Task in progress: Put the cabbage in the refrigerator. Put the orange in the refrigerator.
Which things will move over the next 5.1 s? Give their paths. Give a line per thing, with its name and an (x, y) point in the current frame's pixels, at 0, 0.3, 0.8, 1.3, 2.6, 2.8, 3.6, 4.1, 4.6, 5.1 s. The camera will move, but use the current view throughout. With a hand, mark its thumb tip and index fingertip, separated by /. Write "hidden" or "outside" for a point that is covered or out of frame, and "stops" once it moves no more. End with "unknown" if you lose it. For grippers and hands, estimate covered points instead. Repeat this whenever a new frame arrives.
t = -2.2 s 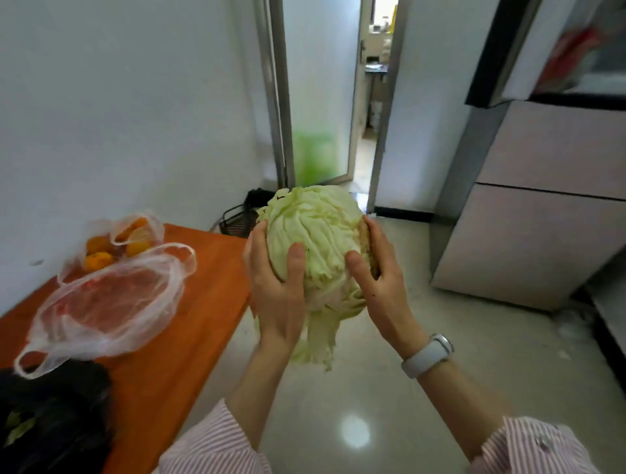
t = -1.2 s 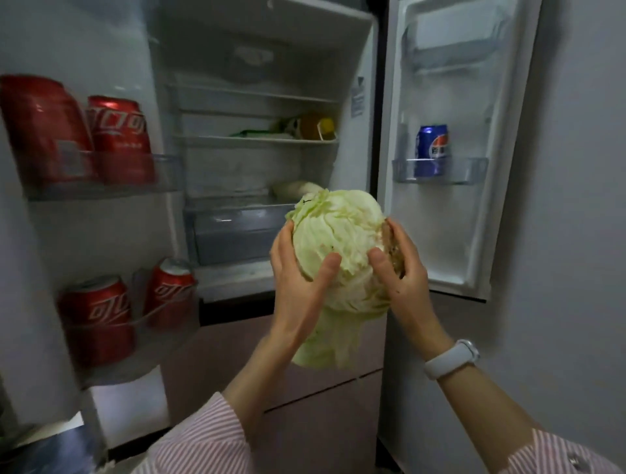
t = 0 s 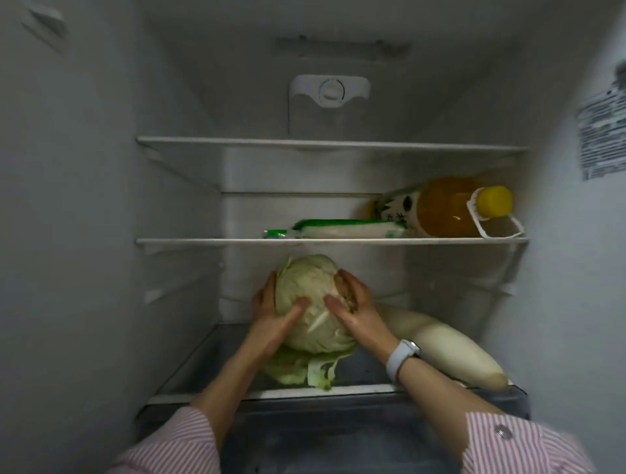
left hand: (308, 298)/(277, 270) (308, 296)/(283, 273) (317, 329)/(299, 283) (306, 431)/(288, 389) unknown
right hand: (323, 299)/(336, 273) (323, 300)/(336, 276) (323, 333)/(330, 293) (370, 444)/(355, 411) unknown

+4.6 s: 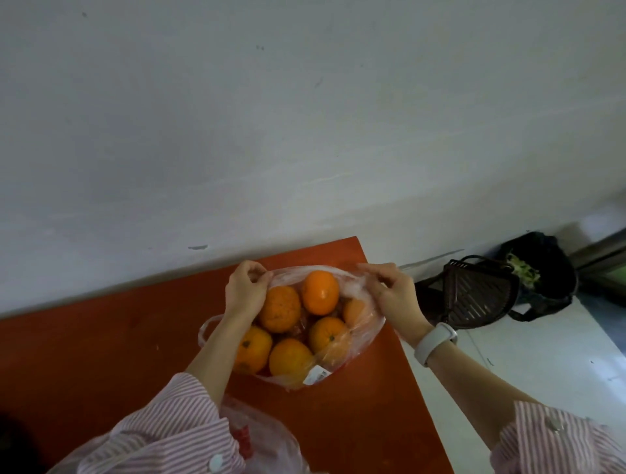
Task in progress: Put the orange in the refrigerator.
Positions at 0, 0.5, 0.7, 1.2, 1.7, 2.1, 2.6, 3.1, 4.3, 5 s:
orange: (281, 308) (281, 308) (281, 308) (285, 304) (247, 289) (233, 400) hidden hidden hidden hidden
orange: (321, 292) (321, 292) (321, 292) (321, 292) (319, 291) (379, 385) hidden hidden hidden hidden
left hand: (270, 270)/(266, 269) (302, 301)/(292, 273) (288, 280)/(272, 263) (303, 321)/(287, 271) (269, 302)/(235, 260) (266, 395)/(233, 358) unknown
right hand: (366, 278)/(354, 265) (360, 293)/(363, 295) (369, 291)/(376, 295) (360, 283)/(361, 266) (331, 294)/(306, 268) (374, 374)/(377, 346) unknown

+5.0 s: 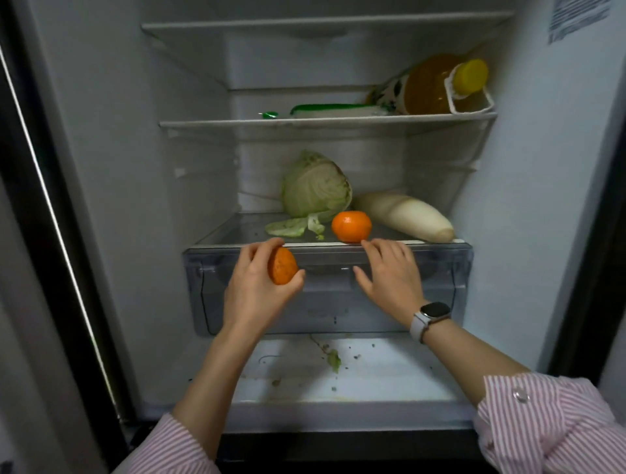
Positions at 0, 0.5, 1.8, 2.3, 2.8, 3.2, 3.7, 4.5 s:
orange: (282, 265) (273, 250) (303, 272) (306, 308) (301, 307) stops
orange: (351, 226) (351, 226) (364, 246) (356, 311) (363, 311) stops
clear plastic refrigerator drawer: (330, 290) (326, 335) (340, 363) stops
left hand: (304, 271)/(285, 237) (301, 257)/(279, 214) (312, 287)/(323, 258) (319, 319)/(318, 292) (321, 273)/(321, 256) (314, 236)/(306, 216) unknown
right hand: (358, 272)/(368, 248) (362, 289)/(377, 270) (349, 248)/(346, 244) (359, 328)/(345, 297) (350, 278)/(345, 267) (376, 262)/(370, 248) outside unknown

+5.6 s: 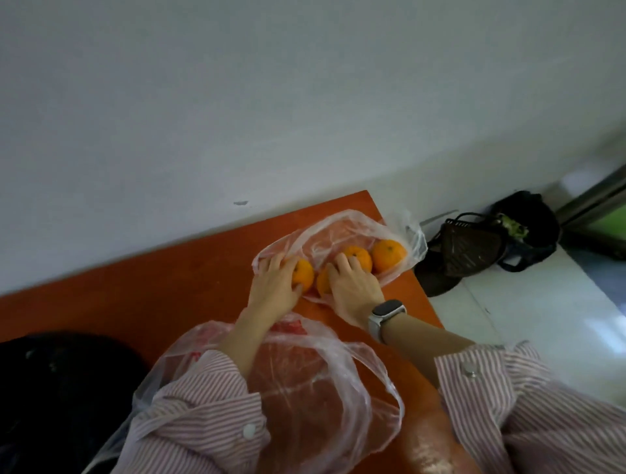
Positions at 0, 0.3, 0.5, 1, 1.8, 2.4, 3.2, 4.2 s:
orange: (300, 275) (287, 270) (267, 272) outside hidden hidden hidden hidden
orange: (327, 281) (318, 288) (328, 293) outside hidden hidden hidden hidden
left hand: (301, 284)/(297, 254) (304, 287)/(292, 249) (291, 290)/(270, 249) outside/(515, 434) unknown
right hand: (319, 285)/(329, 269) (317, 300)/(328, 268) (329, 309)/(338, 267) outside unknown

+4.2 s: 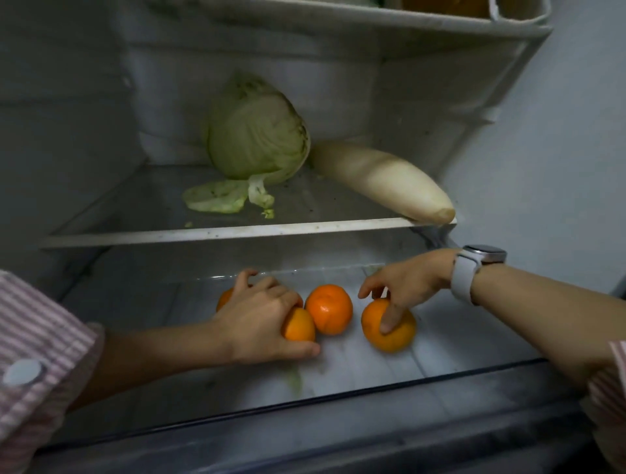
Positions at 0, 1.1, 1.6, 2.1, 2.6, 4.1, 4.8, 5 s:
right hand: (376, 328)/(355, 295) outside unknown

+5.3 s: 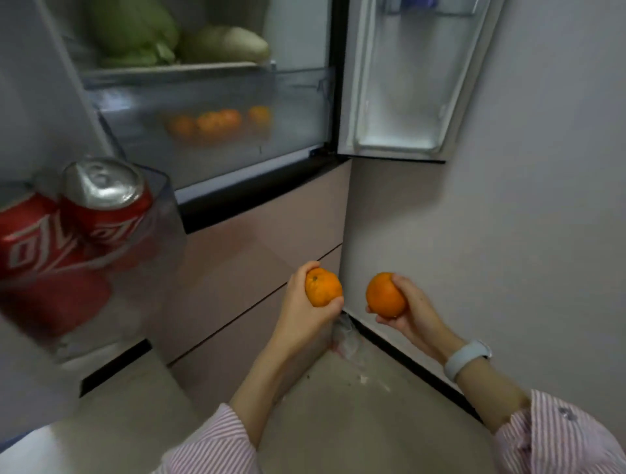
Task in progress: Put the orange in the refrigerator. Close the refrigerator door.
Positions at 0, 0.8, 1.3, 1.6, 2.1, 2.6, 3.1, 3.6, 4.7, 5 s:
orange: (323, 287) outside (178, 65) (157, 89) (154, 116) (185, 84) (185, 84) (185, 84) (185, 84) hidden
orange: (387, 295) (299, 25) (226, 69) (198, 91) (193, 110) (210, 96) (210, 96) (210, 96) (210, 96) hidden
clear plastic refrigerator drawer: (225, 129) (225, 129) (225, 129) (225, 129) (225, 129) (225, 129) (225, 129) (225, 123) (184, 118) (184, 118)
left hand: (343, 295)/(322, 259) (250, 25)/outside (182, 96)/(170, 78) (157, 120)/(144, 111) (156, 154)/(137, 138) (143, 96)/(124, 79) (204, 54)/(189, 47) (207, 84)/(193, 71) (321, 107)/(311, 91) (436, 116)/(443, 88)
right hand: (387, 277)/(383, 278) (278, 24)/(275, 3) (220, 94)/(200, 86) (199, 117)/(172, 111) (194, 141)/(162, 125) (195, 102)/(172, 96) (233, 44)/(219, 39) (236, 85)/(228, 60) (359, 103)/(344, 92) (480, 92)/(469, 80)

